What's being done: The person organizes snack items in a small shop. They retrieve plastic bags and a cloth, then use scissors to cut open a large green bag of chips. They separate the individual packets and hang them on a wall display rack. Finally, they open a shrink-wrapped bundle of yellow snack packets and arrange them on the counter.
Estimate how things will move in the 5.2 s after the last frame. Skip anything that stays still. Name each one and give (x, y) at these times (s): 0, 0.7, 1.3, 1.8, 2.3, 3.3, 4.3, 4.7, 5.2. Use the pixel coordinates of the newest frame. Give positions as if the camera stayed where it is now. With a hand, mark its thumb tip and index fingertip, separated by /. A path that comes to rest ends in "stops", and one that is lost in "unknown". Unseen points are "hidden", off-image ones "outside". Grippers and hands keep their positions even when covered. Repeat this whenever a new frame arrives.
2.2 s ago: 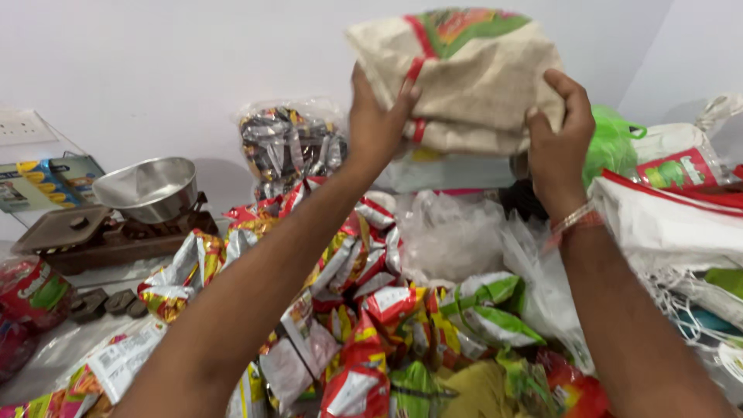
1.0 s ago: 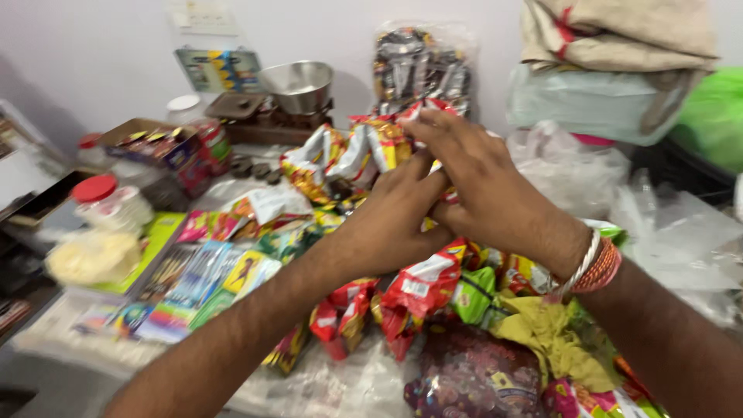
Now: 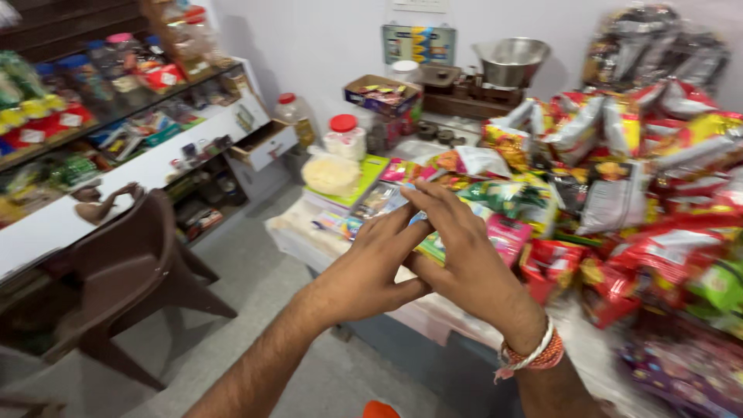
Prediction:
left hand: (424, 290)/(429, 232) (189, 278)/(191, 239) (173, 212)/(174, 176) (113, 178)/(115, 150) (129, 158)/(133, 136) (107, 142)/(100, 128) outside outside outside
right hand: (410, 259)/(406, 191) (182, 264)/(158, 210) (169, 200)/(146, 158) (115, 167)/(89, 130) (133, 153)/(117, 124) (100, 138)/(88, 121) (19, 179)/(25, 166) (38, 180)/(44, 167) (26, 175)/(32, 162)

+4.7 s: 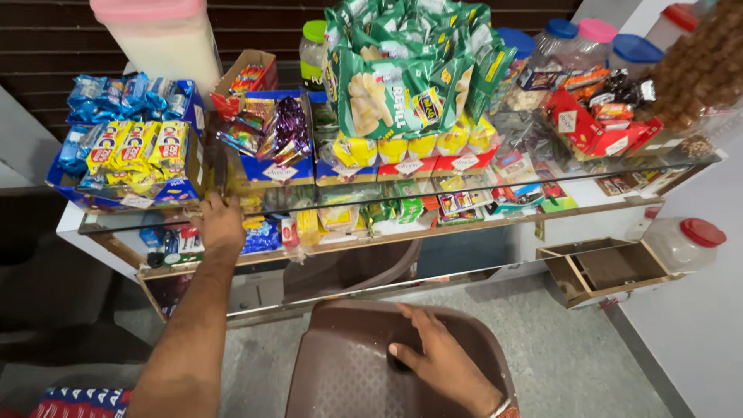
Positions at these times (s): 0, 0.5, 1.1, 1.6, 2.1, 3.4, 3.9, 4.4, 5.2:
large brass-handled scissors: (218, 182) (239, 225) (506, 355) outside outside (688, 111) (613, 77) (583, 58) (581, 52)
strip of green chip packets: (412, 70) (412, 70) (412, 70) (412, 70) (412, 70) (412, 70) (412, 70) (412, 70) (445, 48)
left hand: (237, 217)/(233, 198) (238, 237)/(246, 235) (454, 370)/(472, 347) outside outside (657, 112)/(653, 106) (607, 79)/(598, 71) (550, 40)/(545, 16) (510, 32)/outside
right hand: (393, 349)/(402, 301) (394, 358)/(401, 305) (481, 351)/(472, 327) outside/(660, 389) outside (688, 158)/(669, 111) (613, 118)/(593, 97) (578, 90)/(563, 80) (570, 87)/(556, 78)

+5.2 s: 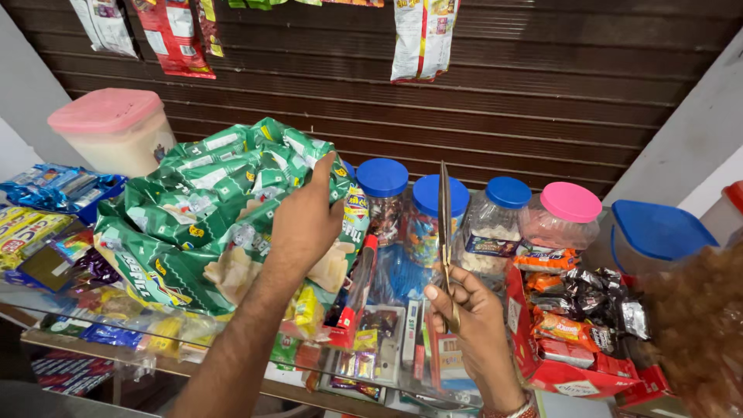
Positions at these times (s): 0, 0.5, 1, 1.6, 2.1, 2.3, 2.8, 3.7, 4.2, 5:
large brass-handled scissors: (446, 250) (443, 255) (460, 247) (515, 249) (478, 260) (483, 254) (507, 261) (515, 244) (489, 105) outside
strip of green chip packets: (226, 215) (228, 228) (234, 244) (247, 251) (252, 246) (248, 249) (235, 241) (281, 250) (298, 255) (327, 251)
left hand: (342, 205)/(326, 153) (361, 235)/(345, 182) (402, 282)/(394, 228) (420, 316)/(455, 291) (426, 327)/(455, 313) (426, 334)/(442, 301) (353, 205)/(362, 194) (415, 153)/(406, 146) (435, 133)/(428, 129) (401, 127)/(378, 97)
right hand: (431, 292)/(433, 269) (419, 295)/(427, 274) (431, 286)/(438, 268) (472, 286)/(497, 266) (458, 296)/(479, 276) (461, 295)/(479, 275) (476, 300)/(498, 280) (468, 282)/(493, 266) (441, 154)/(490, 126) (456, 51)/(493, 0)

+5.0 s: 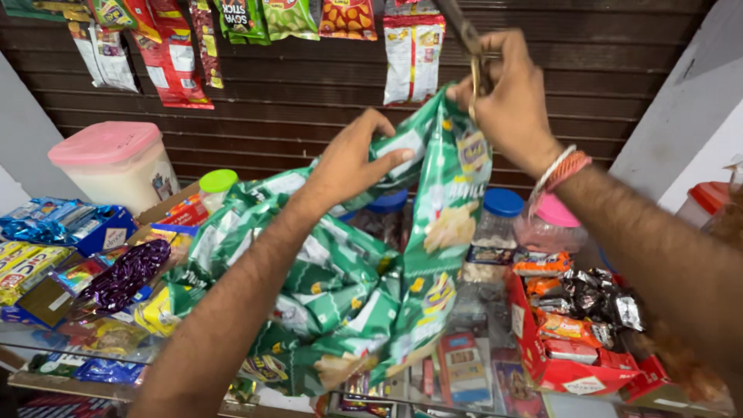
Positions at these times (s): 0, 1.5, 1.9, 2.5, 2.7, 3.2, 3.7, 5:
large brass-handled scissors: (470, 44) hidden hidden outside outside (604, 319) (552, 366) (550, 369)
strip of green chip packets: (348, 267) (419, 241) (445, 275) (445, 314) (449, 319) (444, 320) (444, 316) (470, 310)
left hand: (408, 154)/(386, 129) (461, 152)/(435, 113) (448, 174)/(450, 158) (521, 271)/(520, 256) (533, 284)/(534, 270) (469, 256)/(460, 220) (432, 253)/(433, 256) (464, 267)/(477, 237)

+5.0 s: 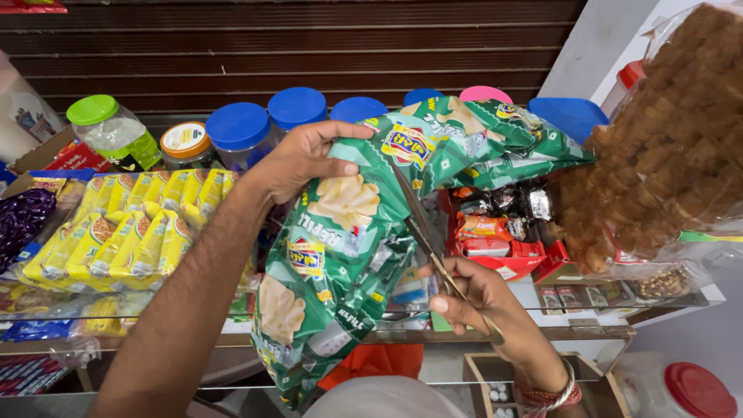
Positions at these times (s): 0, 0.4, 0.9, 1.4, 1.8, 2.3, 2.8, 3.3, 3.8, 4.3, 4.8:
left hand: (354, 172)/(371, 138) (352, 177)/(374, 140) (358, 182)/(380, 144) (359, 184)/(380, 146) (360, 186)/(381, 148) (361, 186)/(381, 148) (360, 187)/(380, 147) (359, 187)/(379, 148) (356, 189)/(376, 151) stops

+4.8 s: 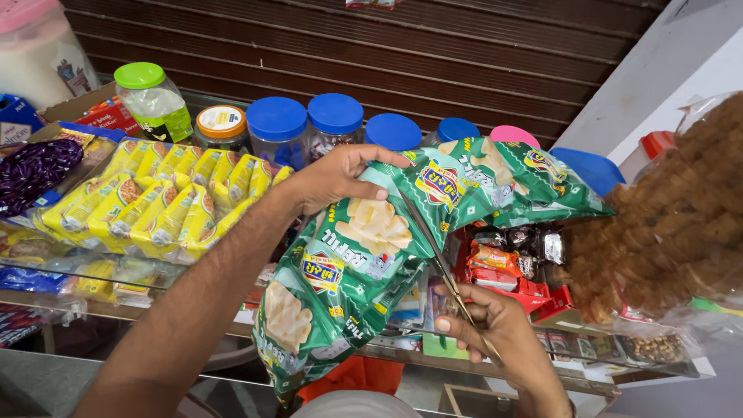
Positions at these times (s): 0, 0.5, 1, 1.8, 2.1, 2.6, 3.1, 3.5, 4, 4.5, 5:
large brass-handled scissors: (445, 274) (444, 270) (441, 265) (440, 264) (439, 265) (433, 267) (432, 266) (438, 270) (432, 267) (428, 267) (464, 307)
strip of green chip packets: (387, 232) (385, 233) (385, 234) (389, 237) (388, 239) (389, 240) (387, 244) (387, 247) (383, 246) (372, 235) (382, 235)
left hand: (385, 199)/(409, 167) (385, 200)/(410, 167) (387, 200)/(411, 166) (386, 204)/(415, 166) (386, 208)/(416, 161) (387, 208)/(419, 159) (385, 210)/(417, 164) (386, 216)/(420, 169) (382, 212)/(416, 164) (372, 193)/(397, 150) (374, 188)/(394, 147)
right hand: (440, 324)/(437, 293) (439, 322)/(437, 293) (434, 315)/(431, 287) (431, 307)/(426, 279) (430, 302)/(423, 281) (419, 302)/(423, 299) (420, 303)/(424, 298) (419, 296)/(423, 294) (411, 296)/(419, 298) (420, 315)/(421, 278) (451, 345)/(462, 313)

